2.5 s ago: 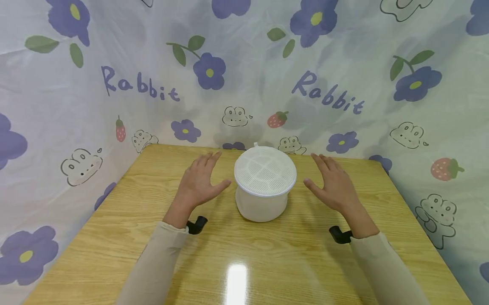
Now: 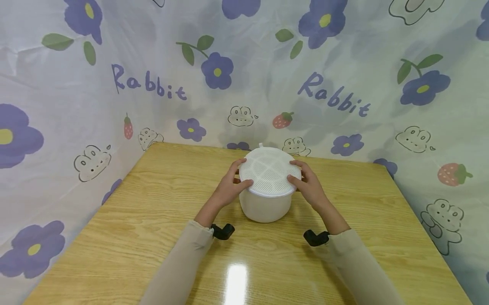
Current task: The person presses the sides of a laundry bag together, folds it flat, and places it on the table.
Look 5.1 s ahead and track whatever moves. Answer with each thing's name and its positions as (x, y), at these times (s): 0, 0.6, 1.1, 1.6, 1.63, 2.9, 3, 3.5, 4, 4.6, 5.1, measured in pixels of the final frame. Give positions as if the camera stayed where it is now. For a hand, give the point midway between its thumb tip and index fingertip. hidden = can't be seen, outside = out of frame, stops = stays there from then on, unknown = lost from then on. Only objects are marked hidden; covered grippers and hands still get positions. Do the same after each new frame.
right hand: (281, 169) (280, 169) (279, 170) (278, 171) (278, 171) (275, 171) (274, 171) (273, 171) stops

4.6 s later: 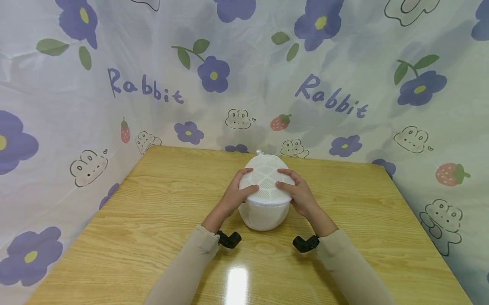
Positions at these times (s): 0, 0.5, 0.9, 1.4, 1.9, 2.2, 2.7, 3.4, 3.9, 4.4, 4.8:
white mesh laundry bag: (266, 191) (266, 191) (266, 192) (266, 192) (266, 192) (266, 192) (266, 192) (266, 195) (266, 197) (265, 200) (264, 201)
left hand: (247, 178) (248, 178) (248, 178) (247, 178) (244, 176) (246, 176) (252, 183) (252, 187) (252, 193) (251, 200) (250, 203)
right hand: (269, 177) (269, 177) (269, 178) (272, 177) (277, 175) (276, 175) (271, 179) (270, 185) (269, 191) (268, 197) (267, 201)

